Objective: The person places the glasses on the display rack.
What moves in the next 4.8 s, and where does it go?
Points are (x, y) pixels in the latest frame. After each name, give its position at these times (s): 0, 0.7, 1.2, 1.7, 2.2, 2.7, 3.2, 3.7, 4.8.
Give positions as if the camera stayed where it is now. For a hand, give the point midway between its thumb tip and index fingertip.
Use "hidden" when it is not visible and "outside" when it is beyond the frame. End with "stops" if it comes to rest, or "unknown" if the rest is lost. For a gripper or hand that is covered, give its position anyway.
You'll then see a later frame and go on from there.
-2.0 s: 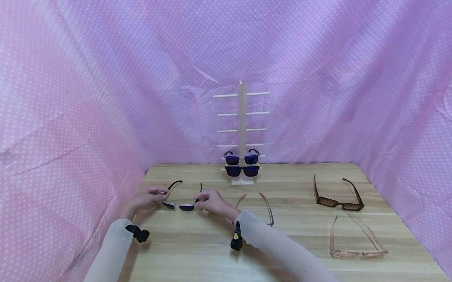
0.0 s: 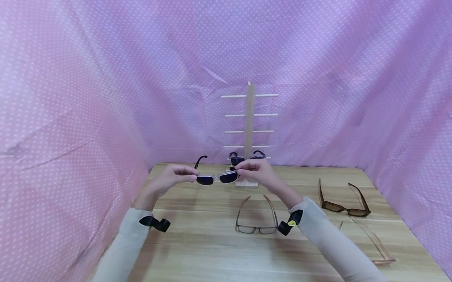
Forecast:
clear-framed sunglasses with blue lenses: (217, 177) (238, 173) (247, 168) (250, 161) (251, 157) (251, 154) (250, 152) stops
left hand: (194, 177) (216, 170) (225, 167) (230, 158) (232, 153) (232, 149) (231, 147) stops
right hand: (236, 172) (259, 170) (268, 162) (271, 155) (271, 152) (271, 149) (269, 147) stops

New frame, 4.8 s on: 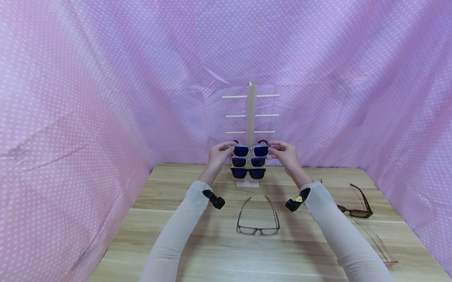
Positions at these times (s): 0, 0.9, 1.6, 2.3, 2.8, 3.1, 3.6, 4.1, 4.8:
left hand: (233, 145) (231, 145) (233, 147) (239, 174) (236, 198) (238, 209) (239, 221) (238, 229) (237, 227)
right hand: (269, 146) (268, 146) (270, 148) (270, 178) (275, 199) (278, 210) (278, 224) (277, 229) (275, 228)

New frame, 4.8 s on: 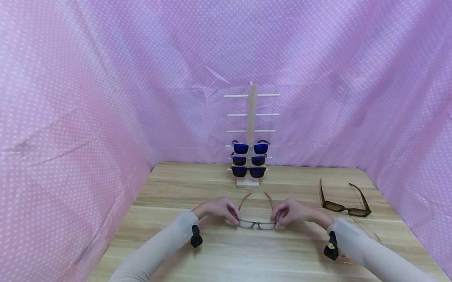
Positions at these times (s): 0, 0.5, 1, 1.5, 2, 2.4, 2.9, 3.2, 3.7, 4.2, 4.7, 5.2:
thin-framed clear eyeglasses with orange arms: (256, 224) (258, 221) (261, 211) (260, 197) (258, 178) (257, 168) (253, 156) (253, 151) (253, 145) (253, 139) (252, 136) (251, 136)
left hand: (237, 225) (239, 220) (241, 209) (238, 196) (234, 178) (232, 167) (230, 155) (231, 149) (232, 141) (233, 136) (233, 133) (232, 133)
right hand: (275, 226) (277, 225) (282, 212) (283, 197) (280, 178) (280, 165) (276, 154) (274, 149) (274, 141) (272, 135) (271, 133) (269, 132)

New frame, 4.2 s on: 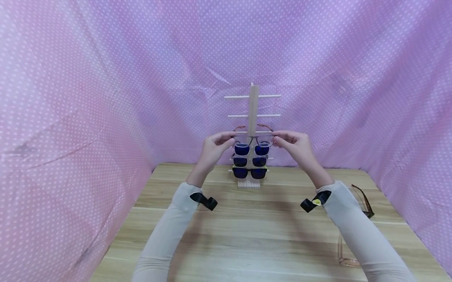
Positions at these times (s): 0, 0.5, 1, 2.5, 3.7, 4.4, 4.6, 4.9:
left hand: (233, 137) (233, 134) (233, 134) (234, 134) (231, 134) (245, 144) (255, 151) (268, 164)
right hand: (273, 136) (272, 134) (270, 133) (270, 132) (271, 133) (290, 145) (298, 151) (312, 161)

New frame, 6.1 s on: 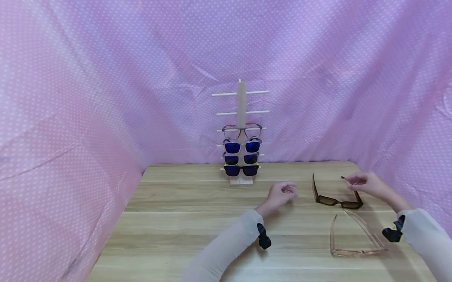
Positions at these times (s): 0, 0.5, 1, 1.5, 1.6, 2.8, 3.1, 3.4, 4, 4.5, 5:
brown tortoiseshell sunglasses: (340, 203) (337, 202) (330, 201) (318, 202) (316, 202) (304, 202) (304, 198) (304, 194) (301, 175) (296, 159) (290, 152)
left hand: (299, 192) (302, 197) (304, 199) (302, 200) (301, 201) (291, 200) (290, 197) (289, 193) (287, 175) (282, 157) (275, 151)
right hand: (349, 185) (357, 197) (349, 197) (336, 197) (336, 199) (324, 203) (324, 199) (325, 192) (325, 171) (323, 154) (320, 148)

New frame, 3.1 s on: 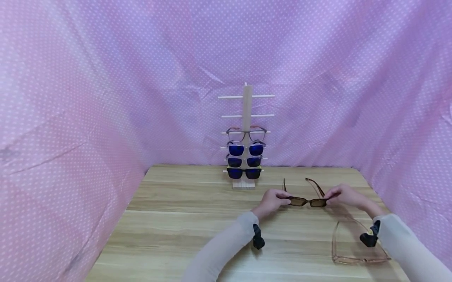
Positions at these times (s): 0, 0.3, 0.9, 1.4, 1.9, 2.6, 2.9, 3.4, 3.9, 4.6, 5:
brown tortoiseshell sunglasses: (308, 201) (309, 197) (307, 178) (305, 162) (300, 154) (279, 153) (267, 153) (254, 153) (251, 144) (250, 132) (248, 127)
left hand: (292, 201) (292, 197) (290, 179) (285, 161) (279, 154) (256, 154) (244, 157) (232, 155) (228, 146) (227, 129) (224, 122)
right hand: (327, 205) (328, 197) (328, 176) (327, 160) (324, 153) (304, 150) (292, 150) (278, 149) (272, 140) (271, 129) (270, 123)

